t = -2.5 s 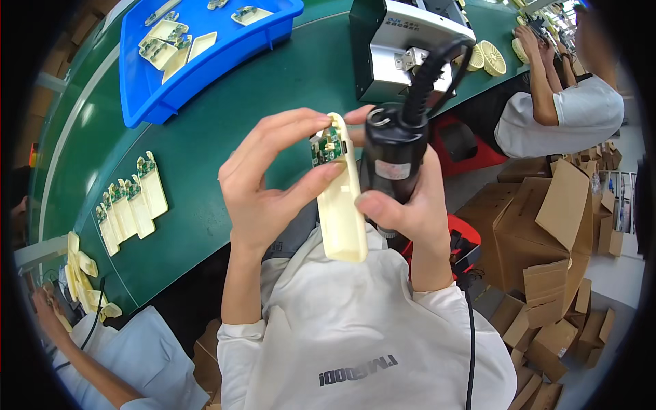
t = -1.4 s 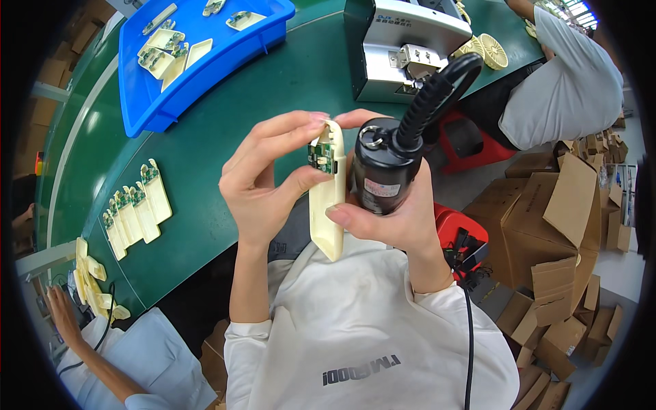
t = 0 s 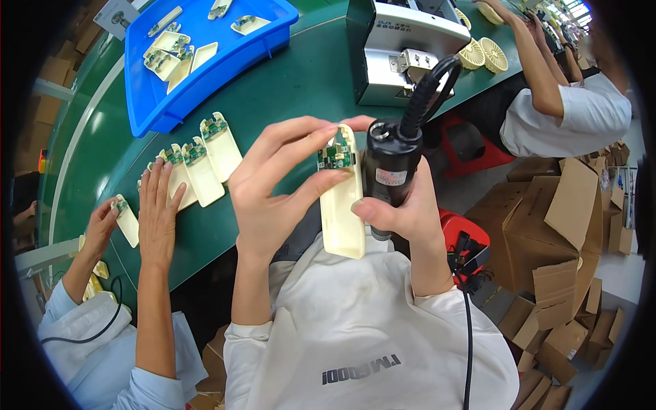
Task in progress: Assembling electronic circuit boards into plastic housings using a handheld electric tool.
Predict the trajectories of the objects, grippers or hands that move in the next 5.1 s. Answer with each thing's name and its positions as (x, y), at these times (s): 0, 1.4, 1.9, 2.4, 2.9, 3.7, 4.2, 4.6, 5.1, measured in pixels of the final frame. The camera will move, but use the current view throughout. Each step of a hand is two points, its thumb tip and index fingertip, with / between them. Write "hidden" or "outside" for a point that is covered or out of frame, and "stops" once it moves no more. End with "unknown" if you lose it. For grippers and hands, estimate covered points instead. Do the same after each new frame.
black electric screwdriver: (391, 169) (409, 175) (404, 178) (406, 176) (408, 173) (416, 185) (417, 182) (415, 185) (410, 185)
cream housing with circuit board: (341, 192) (347, 181) (340, 180) (336, 181) (330, 179) (342, 191) (334, 197) (331, 198) (339, 192)
left hand: (334, 176)/(327, 131) (348, 173)/(348, 129) (335, 153)/(335, 130) (337, 161)/(327, 114) (351, 176)/(323, 92) (342, 174)/(336, 109) (346, 172)/(330, 109) (343, 172)/(332, 106) (335, 171)/(332, 105)
right hand: (348, 212)/(348, 134) (368, 210)/(348, 145) (361, 208)/(345, 143) (361, 203)/(347, 146) (355, 210)/(353, 140) (360, 228)/(363, 148) (351, 245)/(367, 140) (345, 239)/(367, 143) (344, 225)/(365, 143)

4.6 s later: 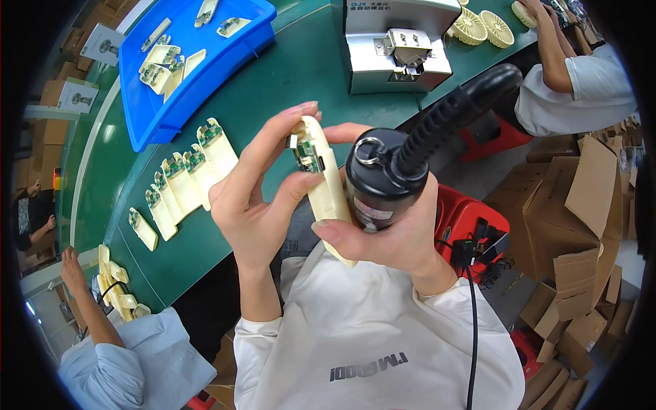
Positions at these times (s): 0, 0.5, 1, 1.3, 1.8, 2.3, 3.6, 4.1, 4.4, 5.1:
black electric screwdriver: (384, 182) (381, 181) (458, 151) (483, 145) (585, 36) outside (476, 10) (471, 6) (506, 56) (353, 42)
cream housing with circuit board: (325, 191) (334, 184) (173, 54) (190, 41) stops
cream housing with circuit board: (217, 149) (217, 149) (217, 149) (217, 149) (283, 155) (321, 156) (329, 157) (329, 158) (339, 159) (325, 161)
left hand: (318, 171)/(293, 109) (312, 169)/(293, 108) (146, 50)/(139, 33) (204, 130)/(193, 110) (265, 140)/(259, 117) (317, 144)/(311, 122) (334, 138)/(325, 121) (334, 140)/(325, 121) (341, 141)/(333, 121) (326, 145)/(317, 125)
right hand: (312, 240)/(331, 142) (316, 224)/(331, 142) (420, 160)/(422, 100) (479, 144)/(470, 87) unknown

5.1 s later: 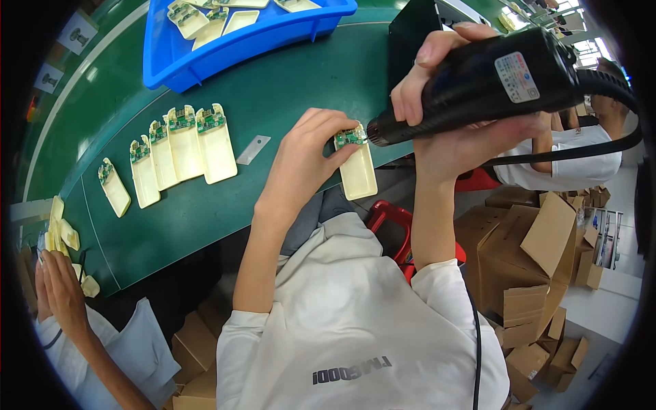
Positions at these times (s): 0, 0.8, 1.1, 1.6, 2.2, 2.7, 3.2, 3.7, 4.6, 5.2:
black electric screwdriver: (477, 87) (464, 86) (458, 85) (525, 147) (477, 126) (474, 113) (472, 111) (475, 113) (479, 118) (474, 121)
cream housing with circuit board: (356, 163) (355, 163) (352, 163) (340, 132) hidden hidden hidden hidden hidden hidden
left hand: (355, 149)/(353, 127) (354, 149)/(354, 127) (352, 150)/(353, 127) (336, 106)/(329, 80) (211, 220)/(205, 242) (206, 224)/(206, 248) (131, 207)/(123, 212) (122, 210)/(111, 213) (102, 212)/(95, 211) (111, 207)/(107, 208)
right hand: (551, 165)/(467, 26) (538, 164)/(445, 30) (529, 149)/(416, 30) (585, 216)/(558, 84) (520, 142)/(477, 75) (525, 119)/(485, 68) (524, 118)/(484, 66) (520, 119)/(486, 68) (525, 126)/(486, 75) (522, 131)/(486, 78)

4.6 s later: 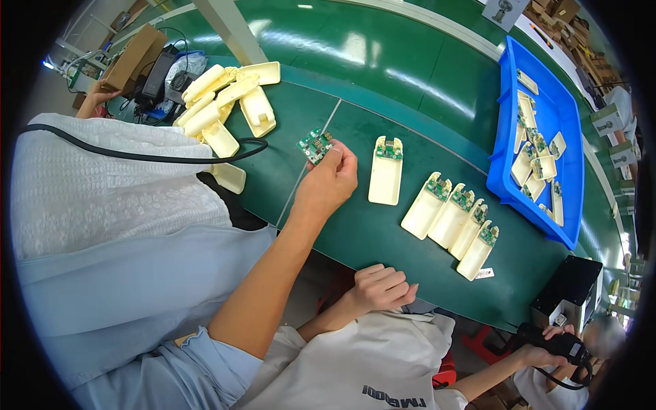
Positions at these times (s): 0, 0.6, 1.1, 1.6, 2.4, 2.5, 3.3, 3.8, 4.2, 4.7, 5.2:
black electric screwdriver: (554, 344) (552, 345) (552, 345) (552, 342) (551, 343) (551, 345) (552, 346) (560, 382) (586, 360) (586, 354) (577, 333)
cream housing with circuit board: (478, 251) (478, 251) (478, 251) (478, 251) (478, 251) (478, 251) (464, 236) (486, 275) (492, 294) (491, 298) (493, 300)
left hand: (324, 149)/(322, 141) (328, 151)/(324, 147) (411, 277)/(395, 287) unknown
right hand: (564, 364)/(574, 326) (562, 366)/(572, 329) (563, 362)/(572, 326) (564, 362)/(572, 325) (565, 362)/(574, 325) (563, 367)/(573, 329) (560, 372)/(572, 327) outside/(584, 374) (573, 398)/(604, 350) (581, 388)/(603, 337) (576, 367)/(596, 307)

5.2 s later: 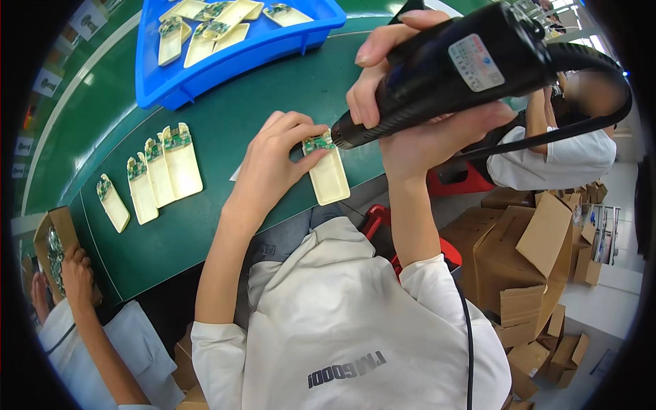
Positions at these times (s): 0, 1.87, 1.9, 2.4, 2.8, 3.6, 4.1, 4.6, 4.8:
black electric screwdriver: (446, 77) (478, 131) (476, 129) (514, 155) (557, 126) (531, 98) (461, 87) (425, 77) (421, 79)
cream housing with circuit board: (181, 161) (181, 161) (181, 161) (198, 163) (318, 168) (321, 169) (327, 169) stops
left hand: (319, 153)/(320, 130) (174, 128)/(164, 110) (173, 136)/(163, 119) (195, 147)/(189, 127) (312, 153)/(308, 133) (311, 152)/(307, 133) (321, 155)/(317, 135) stops
right hand: (535, 129)/(425, 8) (546, 176)/(478, 71) (546, 175)/(479, 70) (569, 201)/(536, 101) (598, 195)/(578, 92) (587, 150)/(535, 56) (549, 164)/(449, 15) (517, 143)/(393, 21) (513, 146)/(389, 25)

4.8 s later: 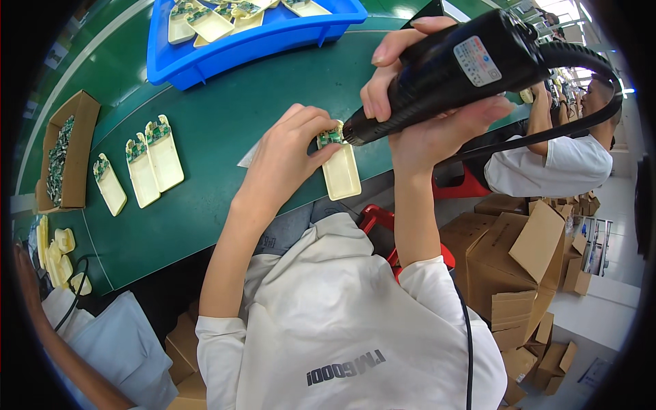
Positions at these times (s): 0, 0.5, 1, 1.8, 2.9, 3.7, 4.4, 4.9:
black electric screwdriver: (449, 76) (442, 83) (462, 99) (509, 156) (546, 105) (468, 83) (460, 82) (477, 94)
cream housing with circuit board: (164, 154) (164, 154) (164, 154) (162, 153) (335, 161) stops
left hand: (334, 149)/(334, 128) (334, 150)/(336, 128) (329, 148)/(329, 127) (156, 141)/(149, 115) (326, 149)/(330, 124) (329, 148)/(330, 125) stops
right hand: (527, 145)/(422, 23) (514, 137)/(390, 32) (534, 144)/(430, 38) (561, 206)/(528, 112) (588, 163)/(556, 76) (549, 130)/(451, 26) (536, 110)/(402, 23) (543, 102)/(401, 21)

